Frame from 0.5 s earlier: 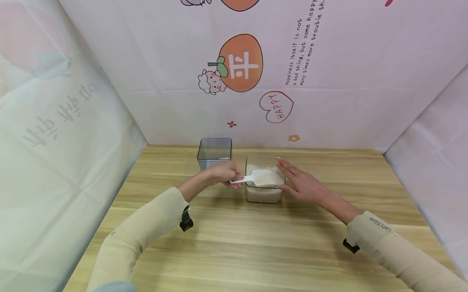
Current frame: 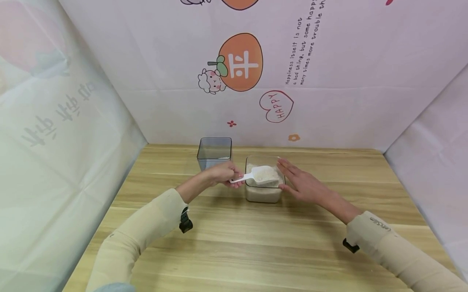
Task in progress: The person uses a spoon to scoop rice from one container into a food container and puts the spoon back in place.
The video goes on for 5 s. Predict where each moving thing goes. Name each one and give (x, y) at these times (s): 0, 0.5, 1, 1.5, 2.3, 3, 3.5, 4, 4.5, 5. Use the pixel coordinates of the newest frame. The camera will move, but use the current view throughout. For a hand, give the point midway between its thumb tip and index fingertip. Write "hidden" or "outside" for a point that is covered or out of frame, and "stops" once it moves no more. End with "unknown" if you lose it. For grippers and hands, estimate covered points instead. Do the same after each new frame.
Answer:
white plastic scoop: (257, 175) (253, 172) (248, 169) (238, 165) (213, 154) (200, 148) stops
left hand: (247, 180) (244, 178) (238, 175) (228, 174) (204, 164) (193, 156) stops

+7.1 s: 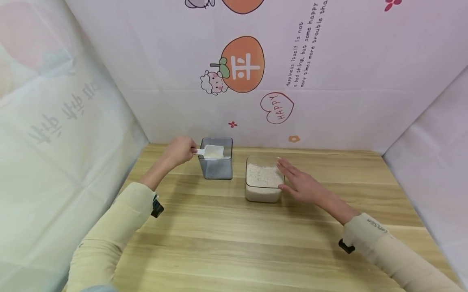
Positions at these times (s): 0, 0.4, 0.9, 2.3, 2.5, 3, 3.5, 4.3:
white plastic scoop: (210, 152) (210, 152) (211, 144) (250, 159) (254, 160) (261, 168) (260, 173) (259, 176)
left hand: (199, 153) (201, 153) (200, 148) (240, 162) (242, 163) (256, 165) (256, 168) (250, 176)

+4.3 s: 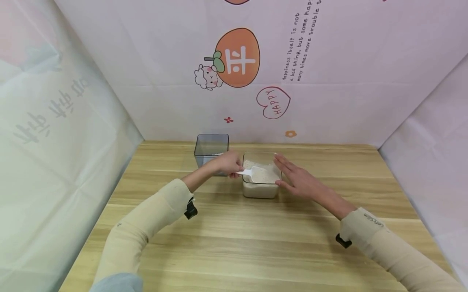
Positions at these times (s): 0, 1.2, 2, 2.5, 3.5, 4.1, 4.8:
white plastic scoop: (255, 173) (254, 171) (246, 167) (239, 162) (208, 150) (192, 142) (190, 141)
left hand: (246, 173) (244, 175) (237, 172) (228, 167) (199, 158) (183, 148) (181, 147)

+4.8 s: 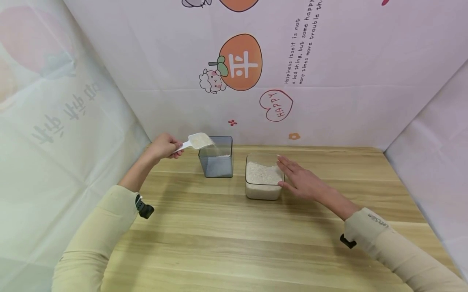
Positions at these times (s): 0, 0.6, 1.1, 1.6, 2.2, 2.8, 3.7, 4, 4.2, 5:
white plastic scoop: (195, 143) (193, 143) (194, 142) (196, 142) (199, 143) (203, 144) (226, 147) (242, 153) (248, 156) (263, 167)
left hand: (186, 148) (185, 148) (186, 146) (188, 146) (192, 146) (193, 149) (216, 151) (232, 156) (238, 158) (258, 162)

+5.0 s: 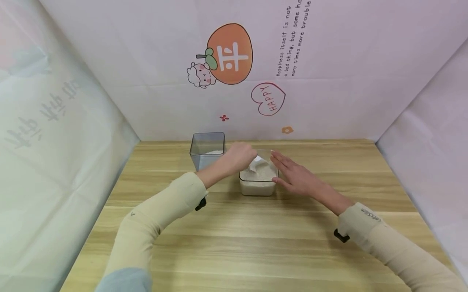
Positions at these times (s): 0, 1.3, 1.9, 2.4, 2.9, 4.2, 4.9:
white plastic scoop: (257, 164) (254, 170) (252, 172) (251, 172) (249, 171) (235, 159) (215, 156)
left hand: (251, 159) (252, 168) (248, 170) (242, 172) (241, 174) (225, 165) (207, 163)

